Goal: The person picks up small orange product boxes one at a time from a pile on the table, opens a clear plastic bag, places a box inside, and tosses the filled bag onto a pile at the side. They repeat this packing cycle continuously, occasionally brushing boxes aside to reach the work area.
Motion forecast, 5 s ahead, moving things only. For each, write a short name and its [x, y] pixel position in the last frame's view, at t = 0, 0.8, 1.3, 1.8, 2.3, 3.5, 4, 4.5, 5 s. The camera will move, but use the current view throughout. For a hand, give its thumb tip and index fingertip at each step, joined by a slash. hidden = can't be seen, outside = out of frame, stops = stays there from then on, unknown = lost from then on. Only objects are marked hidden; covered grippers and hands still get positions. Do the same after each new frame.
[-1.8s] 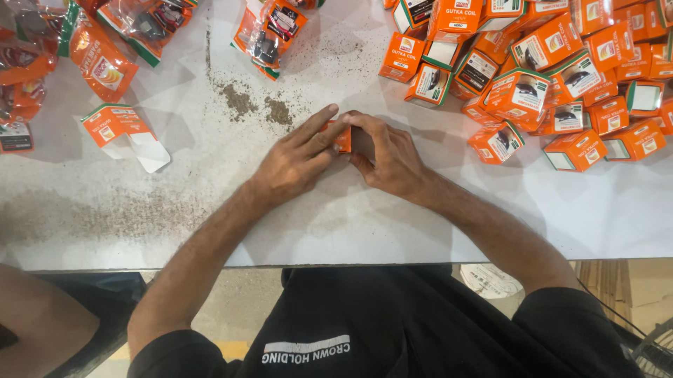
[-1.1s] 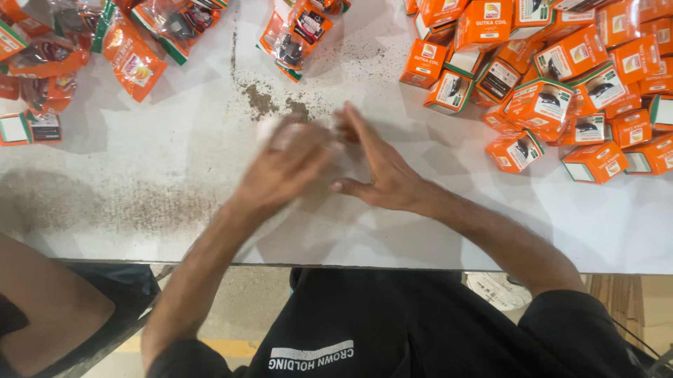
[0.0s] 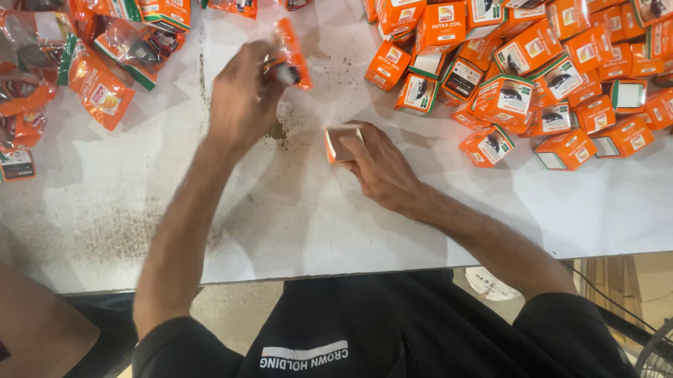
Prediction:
small orange carton: [344, 144] [317, 164] [308, 166] [316, 174] [315, 170] [395, 56] stops
orange plastic pouch with part: [288, 58] [325, 167] [308, 164] hidden hidden hidden hidden hidden hidden
orange plastic pouch with part: hidden hidden hidden hidden hidden [288, 46] [322, 150] [328, 165] [318, 156]
left hand: [287, 83]/[272, 49] [312, 166]/[308, 158] [305, 170]/[309, 152] [312, 179]/[318, 164] [319, 198]/[305, 190] [275, 58]/[284, 41] [305, 172]/[307, 156] [318, 195]/[324, 155] [324, 152]/[320, 142]
right hand: [343, 166]/[343, 136] [325, 189]/[325, 156] [330, 184]/[316, 158] [331, 185]/[333, 172] [326, 186]/[330, 165] [325, 174]/[326, 132] stops

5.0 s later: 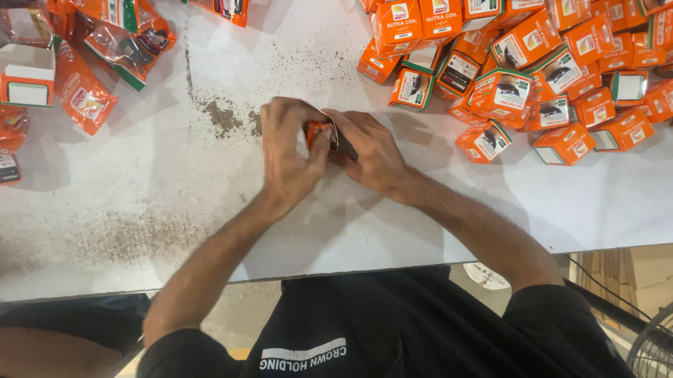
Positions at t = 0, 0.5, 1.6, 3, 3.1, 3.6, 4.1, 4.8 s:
small orange carton: [27, 77] [27, 77] [27, 77] [306, 147] [305, 150] [314, 154] [301, 150] [300, 149]
orange plastic pouch with part: [83, 92] [83, 92] [83, 92] [187, 135] [210, 154] [304, 165] [296, 152] hidden
left hand: [324, 130]/[319, 117] [310, 126]/[310, 117] [320, 167]/[310, 156] [202, 160]/[194, 120] [211, 179]/[221, 147] [318, 173]/[304, 151] [292, 148]/[274, 130] [298, 149]/[295, 141]
right hand: [328, 157]/[326, 111] [324, 161]/[320, 125] [324, 157]/[333, 122] [311, 171]/[306, 127] [310, 176]/[309, 132] [321, 174]/[313, 136] [317, 174]/[307, 134] [315, 170]/[311, 152]

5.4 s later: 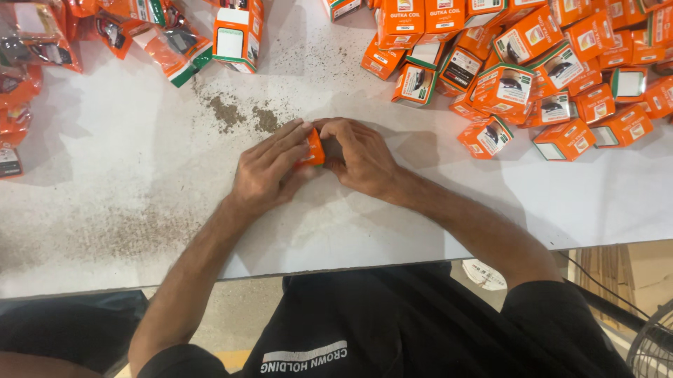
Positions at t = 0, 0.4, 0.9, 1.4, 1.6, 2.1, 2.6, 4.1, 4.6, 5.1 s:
small orange carton: [238, 35] [238, 35] [259, 65] [303, 127] [311, 130] [313, 133] [309, 125] [309, 126] [343, 2] [352, 18]
orange plastic pouch with part: [176, 53] [176, 53] [176, 53] [206, 67] [249, 108] [313, 138] [310, 127] hidden hidden hidden
small orange carton: hidden hidden hidden hidden hidden hidden hidden hidden outside [317, 110]
left hand: [313, 168]/[302, 151] [320, 174]/[308, 160] [266, 79]/[250, 38] [196, 74]/[214, 53] [260, 109]/[233, 82] [314, 143]/[311, 120] [306, 123]/[299, 121] [294, 147]/[292, 123] [289, 21]/[296, 1] unknown
right hand: [329, 162]/[327, 134] [326, 162]/[325, 134] [317, 135]/[350, 61] [311, 153]/[310, 109] [323, 152]/[324, 111] [328, 152]/[330, 111] [322, 151]/[329, 106] [344, 126]/[333, 100] [324, 95]/[335, 45] [322, 134]/[331, 91]

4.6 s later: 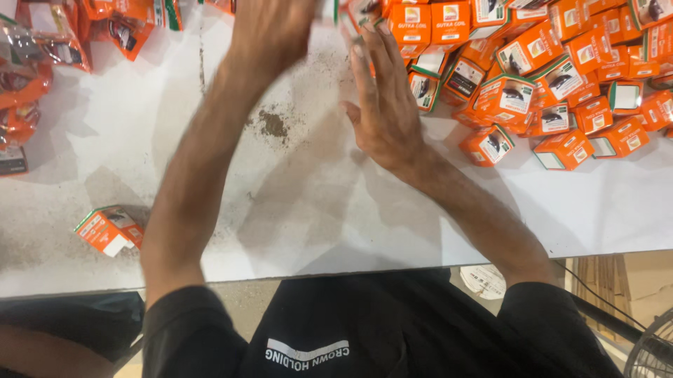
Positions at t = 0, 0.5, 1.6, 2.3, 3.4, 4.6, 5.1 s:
small orange carton: [361, 15] [366, 30] stops
small orange carton: [326, 11] [332, 114] [325, 129] [334, 137] hidden hidden hidden
orange plastic pouch with part: [222, 5] hidden [325, 131] hidden hidden hidden hidden
small orange carton: hidden hidden hidden hidden [138, 113] [336, 127] [334, 129]
right hand: [340, 100]/[355, 54] [335, 137]/[345, 97] [331, 153]/[343, 117] [342, 153]/[345, 125] [362, 104]/[405, 52] [343, 153]/[340, 116] [338, 159]/[341, 120]

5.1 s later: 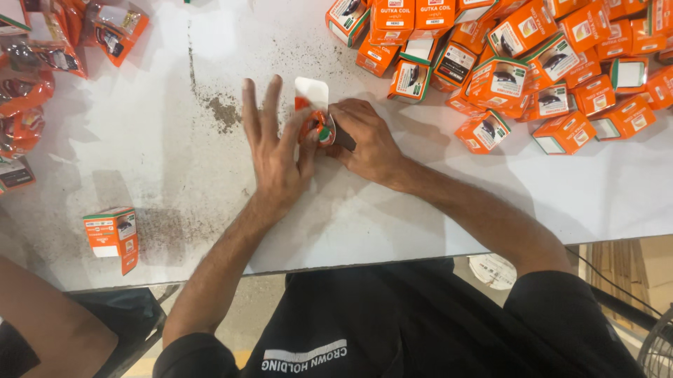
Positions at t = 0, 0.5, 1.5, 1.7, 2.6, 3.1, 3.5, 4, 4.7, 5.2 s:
small orange carton: [113, 236] [113, 236] [113, 236] [113, 236] [298, 131] [306, 142] [306, 134] [300, 134] [304, 139] [304, 140]
small orange carton: [318, 121] [312, 124] [315, 125] [321, 125] [441, 79] stops
orange plastic pouch with part: [118, 30] [118, 30] [118, 30] [118, 30] [118, 30] [128, 44] [306, 140] [303, 138] hidden hidden
left hand: [312, 126]/[307, 109] [303, 122]/[288, 100] [320, 140]/[312, 127] [324, 150]/[311, 137] [199, 113]/[170, 52] [165, 77]/[141, 56] [310, 156]/[304, 143] [302, 129]/[293, 124] [298, 140]/[300, 120] [305, 160]/[301, 150]
right hand: [324, 151]/[324, 111] [324, 152]/[329, 98] [331, 143]/[334, 120] [329, 145]/[332, 116] [308, 153]/[297, 113] [311, 168]/[313, 125] [320, 160]/[312, 123] [313, 160]/[313, 117] [317, 157]/[318, 137] [321, 157]/[323, 130]

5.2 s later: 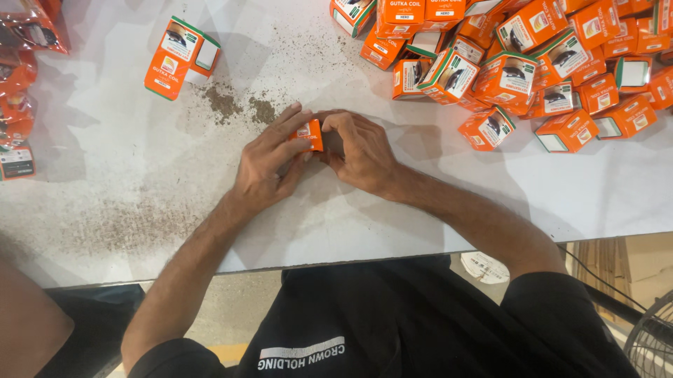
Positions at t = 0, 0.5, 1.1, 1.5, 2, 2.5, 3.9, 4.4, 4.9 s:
small orange carton: [308, 135] [335, 85] hidden hidden hidden hidden hidden hidden hidden
small orange carton: [180, 57] [204, 136] [319, 94] [332, 115] [322, 125] [315, 120] [325, 117] [328, 78] outside
small orange carton: hidden [165, 73] [165, 73] [165, 73] [165, 73] [165, 73] [165, 73] [201, 71] [311, 92]
orange plastic pouch with part: hidden hidden hidden outside [320, 134] [313, 121] hidden hidden hidden
left hand: [309, 156]/[305, 146] [264, 127]/[252, 104] [277, 45]/[278, 24] [267, 8]/outside [315, 133]/[320, 121] [319, 119]/[310, 110] [332, 159]/[319, 138] [233, 74]/[188, 46] outside
right hand: [324, 154]/[329, 126] [345, 101]/[353, 73] [315, 121]/[318, 67] [337, 139]/[337, 92] [333, 146]/[327, 105] [327, 146]/[330, 100] [335, 139]/[336, 101] [310, 102]/[296, 68] [316, 127]/[318, 76]

